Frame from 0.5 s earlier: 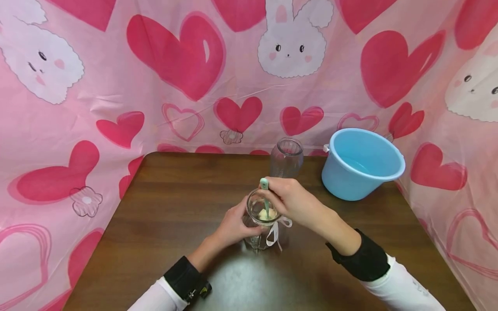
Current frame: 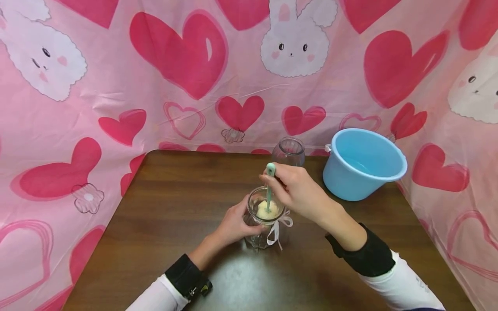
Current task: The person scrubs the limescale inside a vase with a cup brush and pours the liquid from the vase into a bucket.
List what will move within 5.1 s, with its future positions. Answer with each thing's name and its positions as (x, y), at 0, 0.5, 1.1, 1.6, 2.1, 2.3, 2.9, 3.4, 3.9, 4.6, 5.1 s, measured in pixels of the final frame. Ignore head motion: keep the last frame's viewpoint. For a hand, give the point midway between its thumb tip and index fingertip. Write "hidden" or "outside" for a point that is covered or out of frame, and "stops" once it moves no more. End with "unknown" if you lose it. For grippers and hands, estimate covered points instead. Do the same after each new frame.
right hand: (259, 186) (257, 197) (262, 177) (264, 189) (266, 186) (265, 195) (271, 178) (267, 185) (255, 190) (263, 186) (259, 191)

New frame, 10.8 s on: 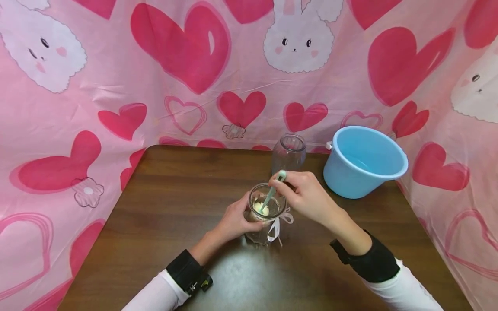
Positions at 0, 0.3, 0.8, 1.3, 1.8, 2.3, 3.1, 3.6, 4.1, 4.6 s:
sponge cup brush with green handle: (268, 199) (264, 203) (270, 196) (271, 196) (270, 199) (272, 196) (277, 192) (271, 203) (272, 197) (271, 206)
right hand: (267, 188) (263, 193) (269, 184) (267, 184) (265, 187) (268, 183) (274, 176) (266, 192) (263, 183) (265, 195)

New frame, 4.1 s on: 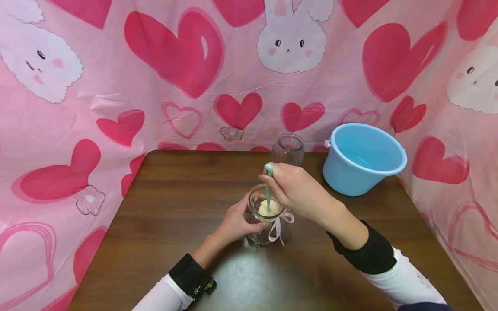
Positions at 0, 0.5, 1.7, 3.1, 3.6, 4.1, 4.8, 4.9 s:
sponge cup brush with green handle: (268, 198) (269, 207) (277, 191) (262, 202) (267, 199) (268, 202) stops
right hand: (260, 184) (263, 196) (284, 169) (259, 190) stops

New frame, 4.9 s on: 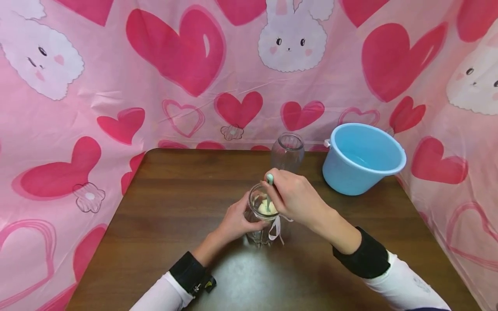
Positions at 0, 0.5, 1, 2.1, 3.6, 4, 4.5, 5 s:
sponge cup brush with green handle: (268, 201) (266, 203) (267, 197) (269, 194) (269, 191) (260, 202) (271, 192) (272, 195)
right hand: (261, 186) (259, 190) (258, 183) (267, 172) (272, 173) (257, 188) (274, 175) (271, 178)

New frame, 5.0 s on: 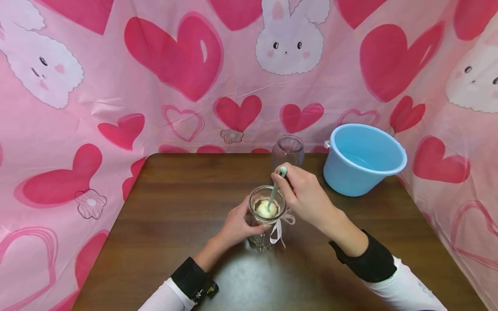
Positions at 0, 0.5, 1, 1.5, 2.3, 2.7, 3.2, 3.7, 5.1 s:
sponge cup brush with green handle: (272, 199) (273, 200) (273, 199) (273, 204) (301, 185) (350, 184) (351, 231) (357, 255) (356, 266)
right hand: (270, 182) (271, 184) (273, 180) (271, 189) (323, 166) (377, 152) (332, 194) (326, 218) (304, 216)

